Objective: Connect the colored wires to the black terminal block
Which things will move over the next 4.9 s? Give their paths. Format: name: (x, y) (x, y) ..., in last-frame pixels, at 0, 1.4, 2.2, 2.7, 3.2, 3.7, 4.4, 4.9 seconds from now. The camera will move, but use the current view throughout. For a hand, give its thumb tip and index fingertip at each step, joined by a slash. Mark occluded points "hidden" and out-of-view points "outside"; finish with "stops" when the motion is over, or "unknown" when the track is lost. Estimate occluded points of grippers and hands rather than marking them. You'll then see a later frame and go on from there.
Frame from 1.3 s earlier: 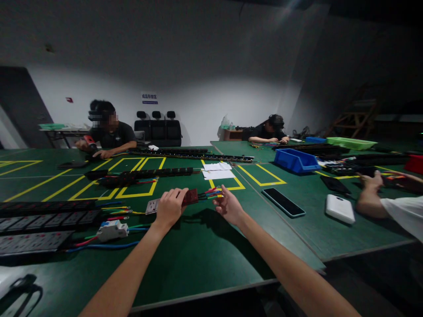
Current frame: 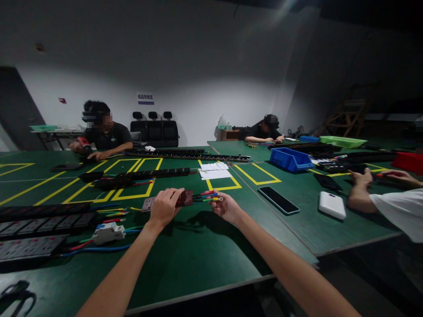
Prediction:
right hand: (212, 188)/(211, 194) (211, 190)/(207, 185) (215, 188)/(207, 188) (216, 186)/(201, 192) (215, 188)/(202, 192) (214, 189)/(202, 194) (215, 189)/(205, 192) (211, 190)/(205, 189)

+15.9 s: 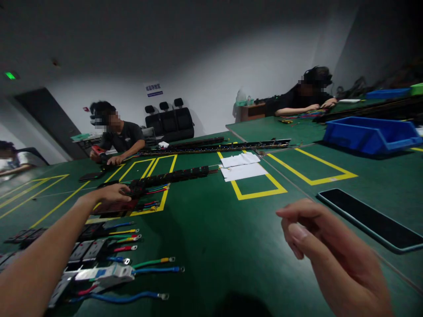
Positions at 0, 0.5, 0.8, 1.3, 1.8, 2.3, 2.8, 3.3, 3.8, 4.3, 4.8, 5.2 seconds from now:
black terminal block with colored wires: (130, 191) (132, 190) (129, 188) (158, 191) (191, 217) (192, 218) (192, 216) (192, 217) (192, 218) (191, 221) (193, 224) (189, 221)
left hand: (127, 201)/(130, 195) (133, 193)/(141, 185) (133, 191)/(139, 182) (164, 201)/(170, 184) (201, 229)/(205, 210) (218, 225)/(209, 203) (215, 220)/(210, 206) (216, 225)/(211, 205) (210, 223)/(218, 215) (218, 228)/(215, 219) (220, 221)/(216, 211) (215, 219)/(211, 212)

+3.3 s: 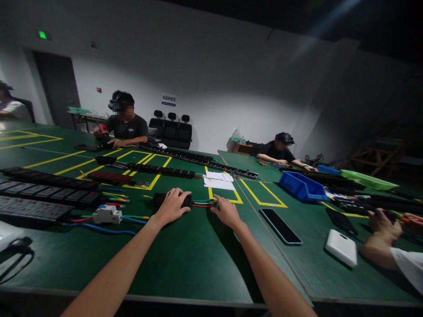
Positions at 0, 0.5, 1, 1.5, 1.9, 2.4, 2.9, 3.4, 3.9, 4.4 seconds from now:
left hand: (189, 207)/(191, 194) (187, 204)/(193, 201) (191, 208)/(190, 202) (195, 203)/(193, 199) (191, 201)/(188, 199) stops
right hand: (213, 207)/(214, 196) (213, 203)/(214, 199) (215, 200)/(215, 201) (217, 200)/(215, 198) (208, 204)/(207, 201) (209, 207)/(208, 199) (215, 205)/(209, 198) (216, 205)/(209, 205) stops

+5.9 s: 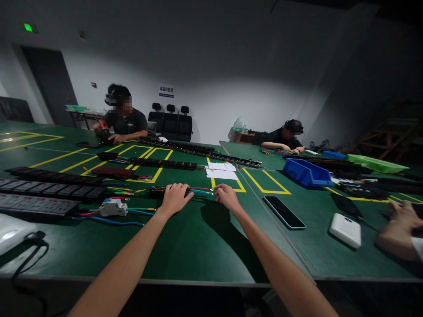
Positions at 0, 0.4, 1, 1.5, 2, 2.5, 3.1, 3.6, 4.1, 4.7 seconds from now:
right hand: (218, 190)/(214, 190) (222, 184)/(217, 182) (220, 184)/(216, 184) (219, 182)/(215, 180) (221, 184)/(218, 183) (220, 187)/(218, 183) (219, 185)/(215, 177) (218, 188)/(218, 190) (220, 186)/(218, 188) (223, 181)/(219, 181)

